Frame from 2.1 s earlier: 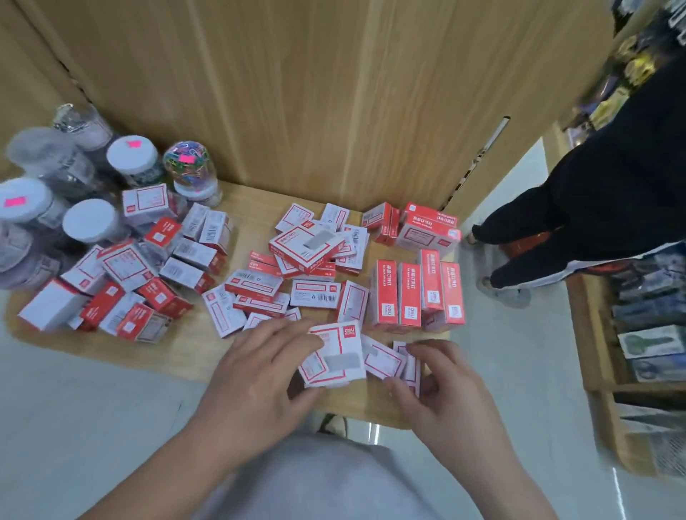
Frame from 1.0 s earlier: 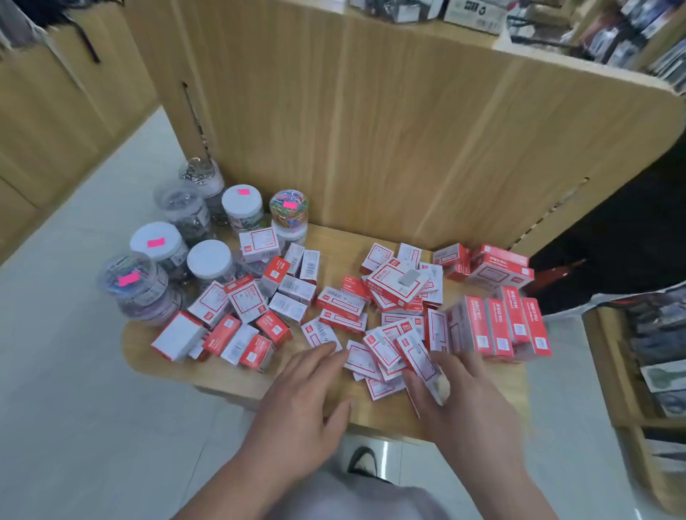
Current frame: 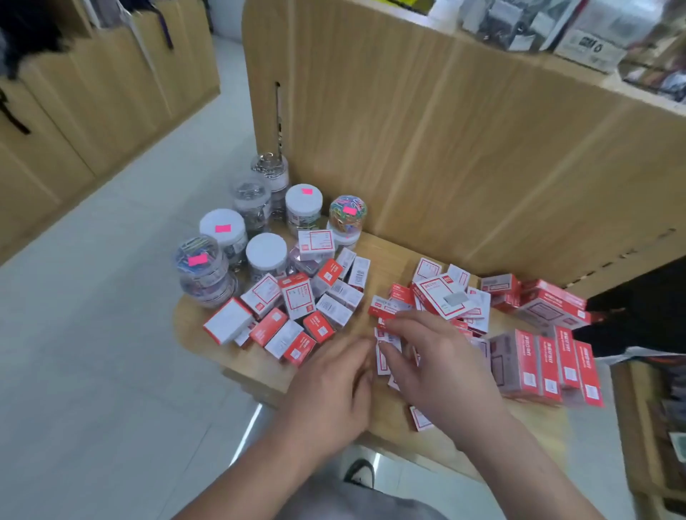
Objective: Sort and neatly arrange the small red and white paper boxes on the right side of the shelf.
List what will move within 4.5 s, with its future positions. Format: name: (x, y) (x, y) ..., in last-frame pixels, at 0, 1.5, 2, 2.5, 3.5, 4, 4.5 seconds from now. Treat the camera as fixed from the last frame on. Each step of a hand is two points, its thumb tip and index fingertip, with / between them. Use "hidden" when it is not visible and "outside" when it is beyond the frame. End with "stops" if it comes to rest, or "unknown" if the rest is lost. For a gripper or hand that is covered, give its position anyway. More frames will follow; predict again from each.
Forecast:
large red and white staple box: (555, 294) (527, 287) (505, 276) (527, 272) (518, 265) stops
large red and white staple box: (550, 310) (571, 309) (554, 298) (522, 294) (517, 280) (529, 278) (529, 278)
large red and white staple box: (586, 374) (586, 374) (586, 374) (586, 374) (586, 374) (588, 370) (573, 330)
left hand: (361, 375)/(375, 362) (504, 290)/(505, 284) (486, 275)/(489, 271) (502, 289)/(504, 277) (498, 274)/(478, 275) (564, 340)/(581, 320) (533, 322)/(558, 321)
right hand: (387, 348)/(386, 331) (581, 306)/(593, 301) (563, 297)/(577, 294) (557, 287)/(554, 280) (534, 282)/(535, 295) (587, 374)/(577, 361) (599, 331)/(600, 321)

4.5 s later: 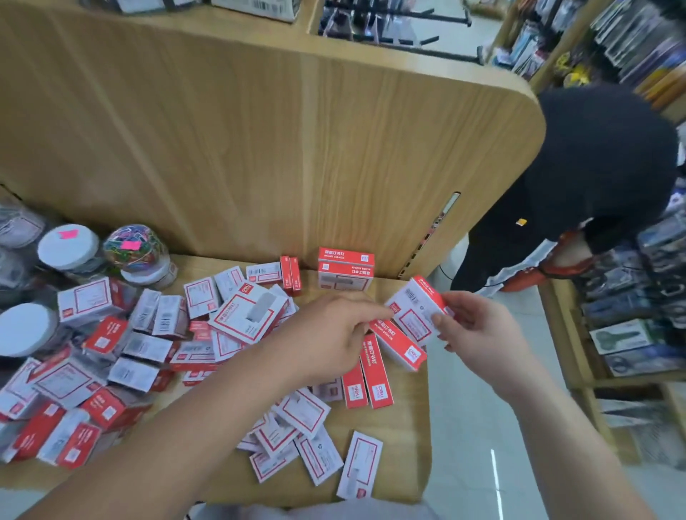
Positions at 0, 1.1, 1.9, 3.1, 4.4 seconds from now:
large red and white staple box: (417, 310) (410, 291) (409, 283) (406, 278) (406, 278)
large red and white staple box: (398, 343) (399, 338) (391, 322) (421, 305) (413, 301)
left hand: (363, 320)/(392, 310) (382, 335)/(390, 313) (387, 331)/(376, 324) (362, 321)/(379, 291) (365, 308)/(363, 298)
right hand: (435, 308)/(433, 298) (422, 297)/(434, 267) (406, 286)/(415, 262) (436, 311)/(441, 279) (407, 311)/(428, 283)

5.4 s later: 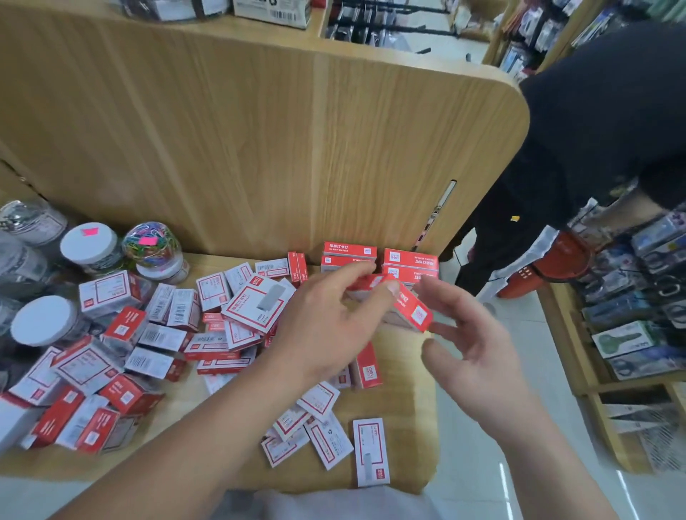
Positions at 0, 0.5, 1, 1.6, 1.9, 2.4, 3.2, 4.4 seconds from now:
large red and white staple box: (399, 301) (368, 304) (400, 282) (428, 329) (411, 296) (418, 315) (408, 296) (409, 292)
large red and white staple box: (367, 367) (367, 367) (367, 367) (367, 367) (367, 367) (367, 367) (378, 339) (394, 336)
left hand: (393, 282)/(381, 266) (344, 300)/(348, 255) (394, 323)/(401, 302) (406, 335)/(408, 278) (384, 317)/(382, 288) (317, 363)/(364, 315) (366, 339)/(375, 302) (373, 325)/(373, 307)
right hand: (426, 343)/(417, 290) (389, 289)/(377, 271) (420, 267)/(414, 265) (430, 329)/(418, 288) (447, 309)/(444, 266) (424, 322)/(411, 297) (412, 307)/(417, 288) (422, 336)/(401, 322)

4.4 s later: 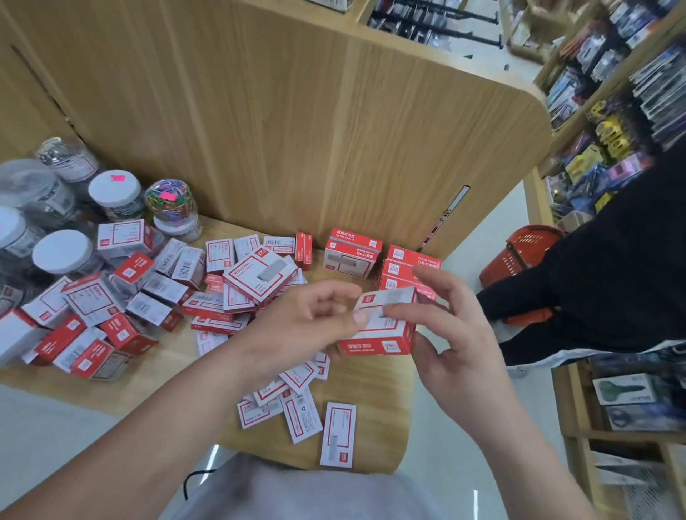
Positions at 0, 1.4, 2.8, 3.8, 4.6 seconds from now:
large red and white staple box: (378, 323) (402, 309) stops
small white and red staple box: (299, 373) hidden (295, 364) (296, 345) (237, 257)
left hand: (361, 310)/(365, 295) (383, 315)/(374, 306) (206, 363)/(206, 342) (271, 363)/(280, 322) (230, 271)/(210, 255)
right hand: (407, 331)/(388, 312) (410, 325)/(404, 308) (295, 375)/(303, 363) (317, 348)/(306, 339) (293, 288)/(288, 282)

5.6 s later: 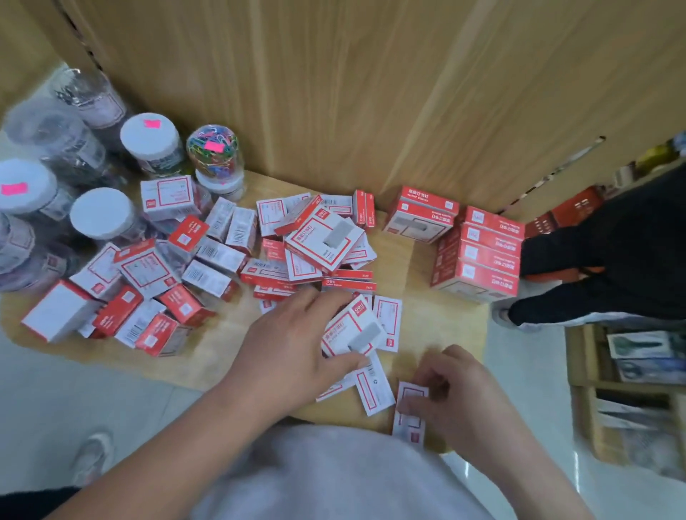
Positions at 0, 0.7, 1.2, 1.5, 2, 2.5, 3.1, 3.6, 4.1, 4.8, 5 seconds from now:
large red and white staple box: (354, 330) (317, 312) stops
large red and white staple box: (325, 237) (325, 237) (316, 234) (321, 240) (383, 226) (417, 231) (419, 231) (427, 232) stops
small white and red staple box: (411, 413) (358, 321) (367, 338) stops
left hand: (366, 363)/(355, 297) (279, 307)/(291, 280) (271, 252)/(271, 238) (320, 243)/(302, 225) (367, 234)/(387, 213) (388, 229)/(382, 209) (403, 226)/(386, 216) (273, 241)/(289, 226) (246, 289)/(268, 267) (143, 342)/(133, 318) (150, 327)/(149, 310)
right hand: (400, 414)/(421, 396) (368, 298)/(364, 287) (322, 240)/(337, 219) (345, 237)/(338, 215) (393, 234)/(394, 211) (430, 233)/(444, 224) (440, 231)/(448, 205) (355, 261)/(360, 250) (304, 248)/(314, 235) (267, 279)/(266, 254) (298, 274)/(309, 258)

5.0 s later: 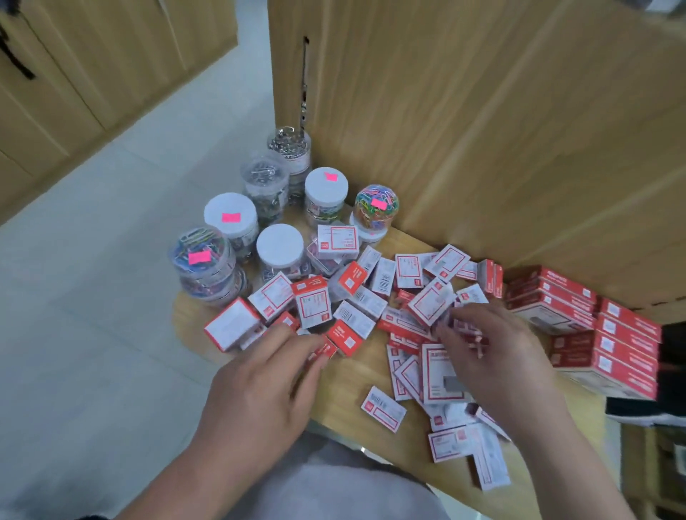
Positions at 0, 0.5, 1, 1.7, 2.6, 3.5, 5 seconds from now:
large red and white staple box: (447, 373) (455, 371) (469, 330) (561, 325) (534, 316) (570, 321) (570, 321)
left hand: (325, 361)/(324, 345) (466, 395)/(461, 323) (466, 338)/(483, 315) (545, 317)/(545, 306) (478, 283)/(488, 269) (478, 334)/(471, 305) (423, 259)/(425, 257)
right hand: (441, 334)/(449, 320) (510, 362)/(511, 348) (503, 391)/(510, 383) (582, 342)/(601, 324) (542, 327)/(541, 283) (515, 338)/(514, 322) (470, 301)/(468, 281)

